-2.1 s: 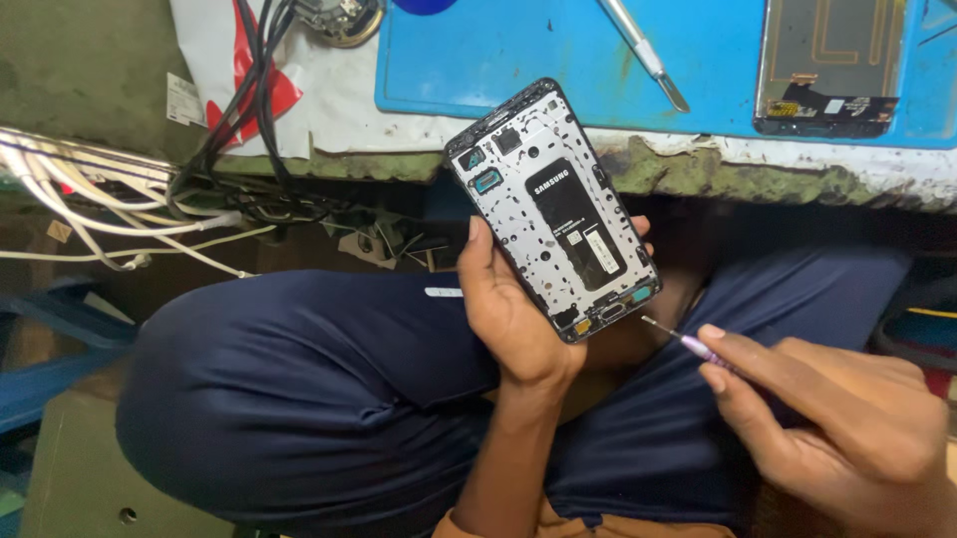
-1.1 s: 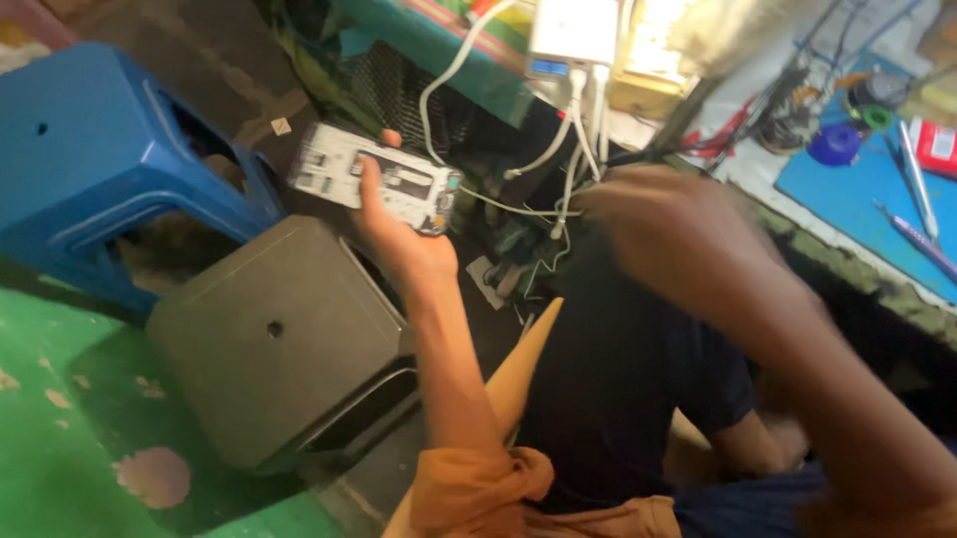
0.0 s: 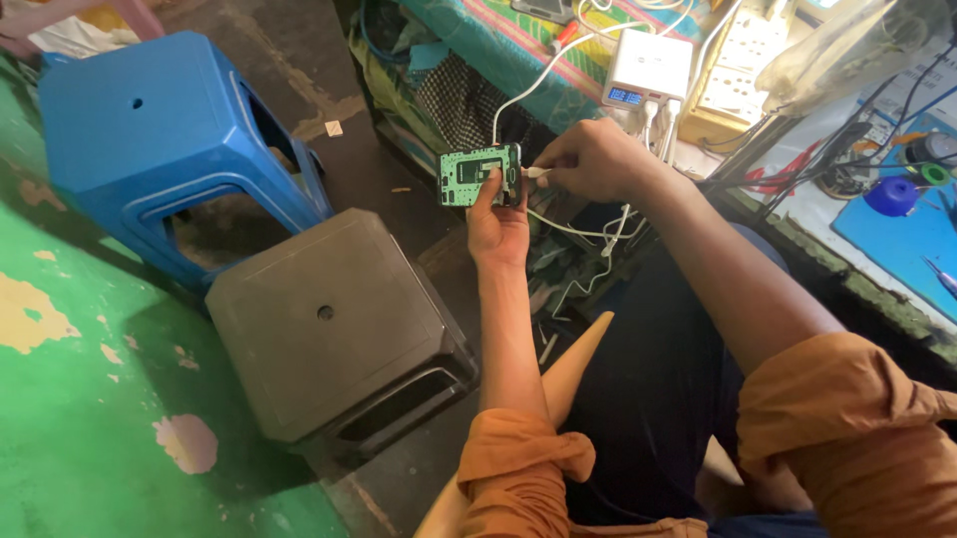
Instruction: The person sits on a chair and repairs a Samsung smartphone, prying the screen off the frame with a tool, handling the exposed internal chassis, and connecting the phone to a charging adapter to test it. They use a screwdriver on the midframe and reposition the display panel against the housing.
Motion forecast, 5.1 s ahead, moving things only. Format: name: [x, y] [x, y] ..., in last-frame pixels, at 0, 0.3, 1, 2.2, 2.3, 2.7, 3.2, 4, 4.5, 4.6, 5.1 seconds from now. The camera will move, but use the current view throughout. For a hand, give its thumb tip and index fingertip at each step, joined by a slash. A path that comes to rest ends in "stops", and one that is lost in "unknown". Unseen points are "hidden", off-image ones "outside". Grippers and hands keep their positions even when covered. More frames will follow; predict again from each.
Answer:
white charging cable: [541, 173] [548, 175] [643, 152] hidden hidden hidden hidden hidden hidden hidden hidden
white charging cable: [621, 224] [621, 224] [571, 235] [546, 183] [544, 181] [539, 178] [543, 176] [542, 180] stops
left hand: [494, 168]/[487, 150] [487, 171]/[478, 158] [501, 174]/[479, 170] [510, 173]/[492, 158] [510, 171]/[497, 157] [503, 170]/[492, 158] [504, 171]/[484, 159] [453, 177]/[465, 167] stops
right hand: [548, 181]/[537, 167] [567, 173]/[551, 156] [580, 240]/[580, 234] [560, 183]/[552, 181] [562, 184]/[550, 180] [554, 183]/[550, 180] [550, 185]/[545, 175] [539, 191]/[542, 181] stops

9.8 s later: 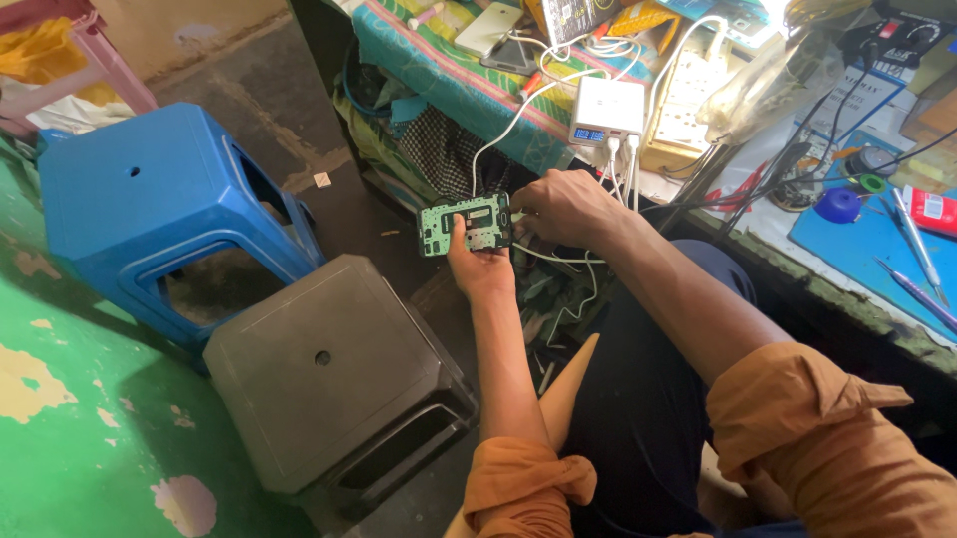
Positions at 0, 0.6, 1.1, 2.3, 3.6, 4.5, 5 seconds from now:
Samsung phone chassis: [464, 226] [460, 226] [458, 228] [841, 449] [889, 460] [893, 461] [884, 456]
white charging cable: [522, 217] [519, 220] [519, 220] [592, 207] stops
left hand: [454, 215]/[459, 206] [457, 214]/[456, 210] [450, 217]/[453, 211] [858, 460]/[860, 447] [925, 488]/[923, 455] [926, 505]/[876, 402] [908, 487]/[907, 481]
right hand: [530, 221]/[517, 212] [531, 220]/[513, 213] [534, 225]/[513, 215] outside outside [946, 495]/outside [956, 516]/outside

